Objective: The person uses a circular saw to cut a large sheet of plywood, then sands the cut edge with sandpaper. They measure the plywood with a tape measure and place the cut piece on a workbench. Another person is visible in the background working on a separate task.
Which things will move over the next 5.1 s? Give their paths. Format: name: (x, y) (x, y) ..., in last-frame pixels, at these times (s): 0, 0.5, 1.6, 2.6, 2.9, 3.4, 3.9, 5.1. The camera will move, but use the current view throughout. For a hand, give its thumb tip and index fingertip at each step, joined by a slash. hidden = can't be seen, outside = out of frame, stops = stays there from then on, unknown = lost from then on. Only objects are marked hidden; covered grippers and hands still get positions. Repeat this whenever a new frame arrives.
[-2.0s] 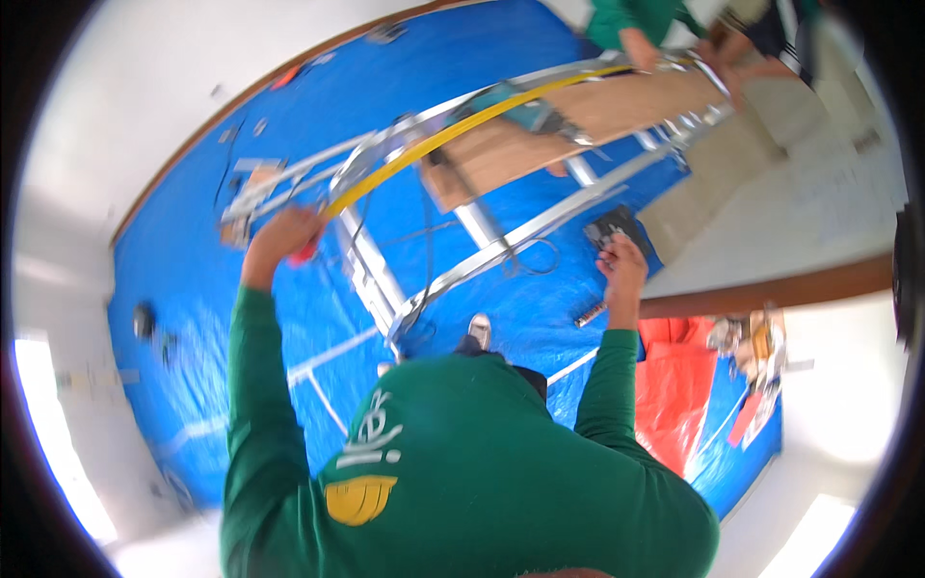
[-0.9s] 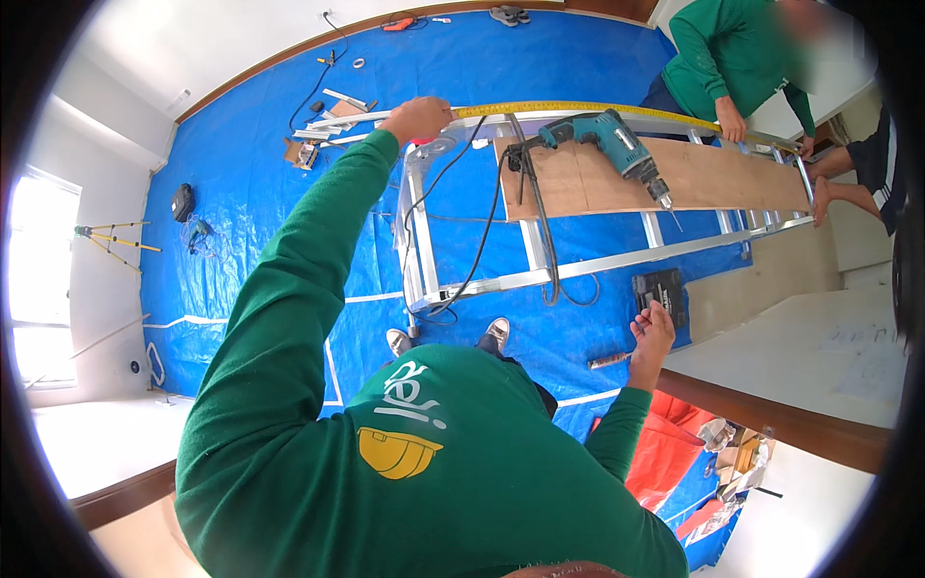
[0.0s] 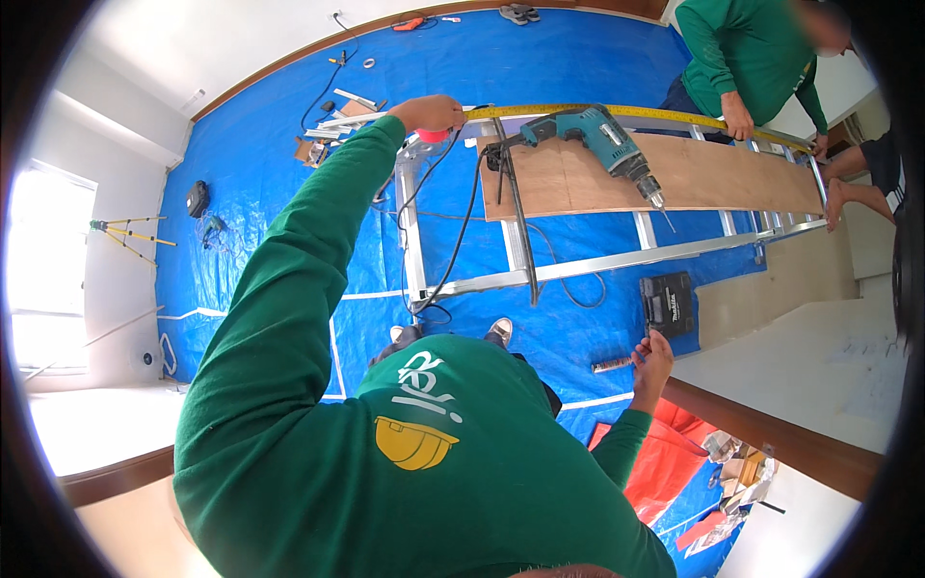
left hand: (464, 119)/(456, 129) (461, 120)/(453, 130) (442, 120)/(435, 124) (470, 123)/(463, 125) (484, 115)/(463, 116) (467, 119)/(467, 118) (470, 115)/(465, 118) (458, 114)/(461, 106)
right hand: (655, 334)/(651, 330) (662, 338)/(657, 334) (642, 349)/(635, 349) (647, 360)/(642, 357) (636, 332)/(632, 329) (620, 330)/(615, 331) stops

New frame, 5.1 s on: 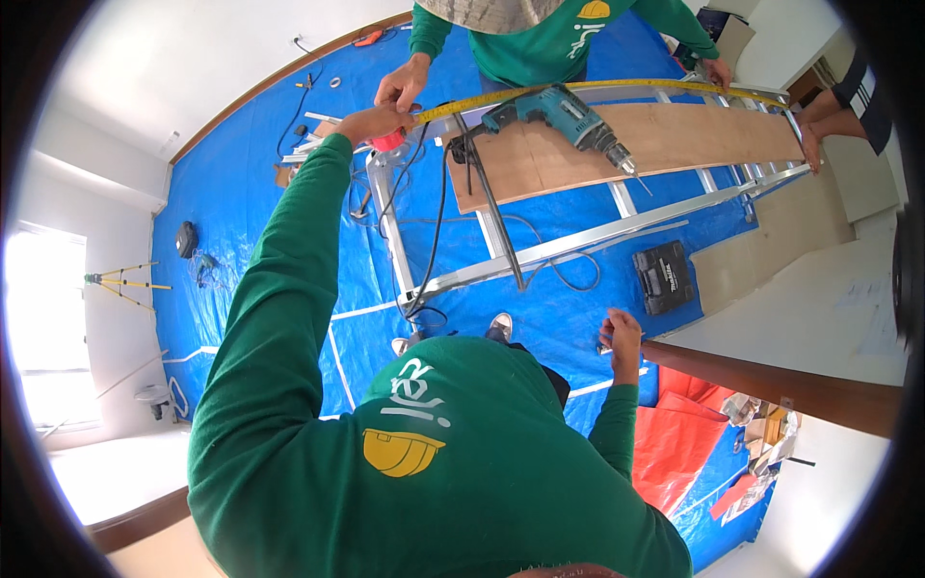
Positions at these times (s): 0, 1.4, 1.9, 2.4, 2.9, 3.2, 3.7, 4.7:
left hand: (418, 118)/(420, 110) (409, 125)/(406, 129) (407, 122)/(400, 130) (406, 127)/(396, 135) (396, 132)/(392, 134) (394, 128)/(388, 137) (394, 132)/(387, 137) (401, 129)/(398, 136)
right hand: (612, 312)/(608, 313) (596, 338)/(593, 339) (595, 345)/(590, 346) (598, 347)/(593, 347) (592, 339)/(587, 339) (585, 340)/(580, 341) (584, 344)/(577, 345) (588, 336)/(585, 339)

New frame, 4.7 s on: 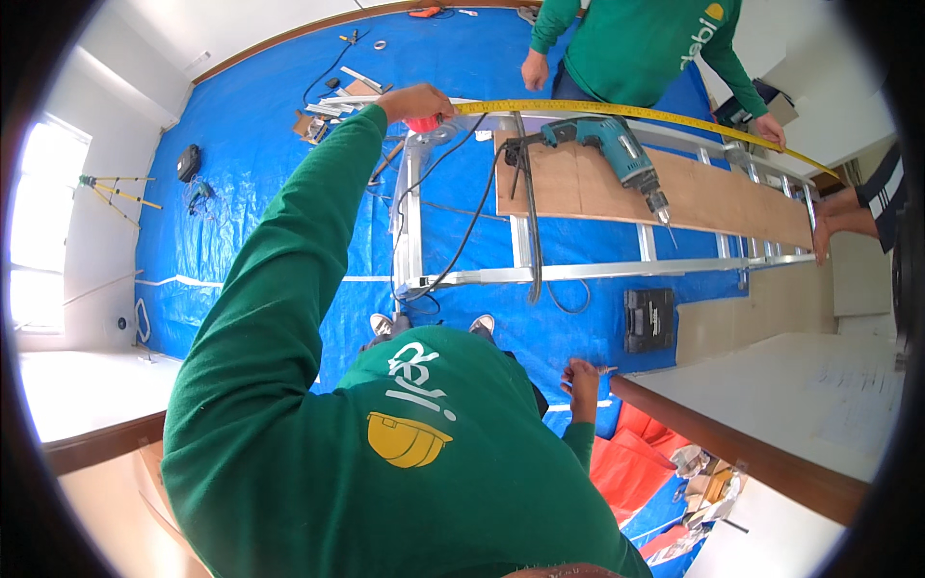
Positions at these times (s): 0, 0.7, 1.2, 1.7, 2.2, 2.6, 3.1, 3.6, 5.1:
red tape measure with yellow blade: (422, 123) (282, 227) (197, 370) (253, 451) (308, 458) (319, 487) (294, 521) (273, 549) outside
left hand: (454, 112)/(447, 117) (299, 204)/(302, 215) (184, 342)/(206, 359) (256, 430)/(266, 436) (303, 441)/(318, 440) (304, 490)/(312, 482) (287, 506)/(291, 497) (268, 553)/(269, 546) (258, 577)/(260, 572)
right hand: (574, 359)/(569, 361) (567, 74)/(539, 75) (318, 141)/(310, 152) (244, 227)/(246, 239) (234, 395)/(247, 401) (237, 457)/(245, 449) (264, 513)/(270, 505) (263, 549)/(268, 541) (256, 575)/(257, 571)

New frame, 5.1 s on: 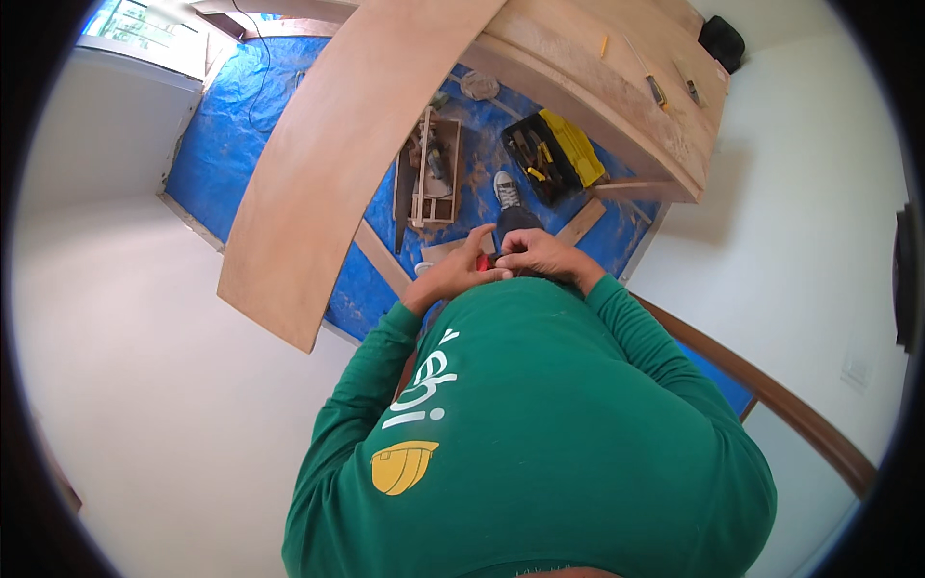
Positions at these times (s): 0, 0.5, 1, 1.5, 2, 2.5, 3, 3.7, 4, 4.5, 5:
red tape measure with yellow blade: (484, 264) (430, 274) (431, 240) (451, 83) (361, 211) (427, 108) (390, 193) (408, 112) (409, 114) (408, 121) (400, 124)
orange pencil: (604, 46) (604, 46) (604, 46) (576, 26) (543, 6) outside outside outside stops
left hand: (503, 271)/(490, 227) (436, 283)/(433, 297) (435, 209)/(440, 231) (456, 71)/(461, 91) (376, 184)/(378, 208) (426, 98)/(427, 122) (385, 220)/(387, 245) (411, 110)/(410, 134) (413, 111)/(413, 136) (409, 116)/(410, 139) (402, 112)/(398, 133)
right hand: (506, 260)/(508, 257) (553, 130)/(559, 124) (638, 64)/(642, 76) (567, 50)/(568, 56) outside outside/(484, 9) outside outside outside outside outside

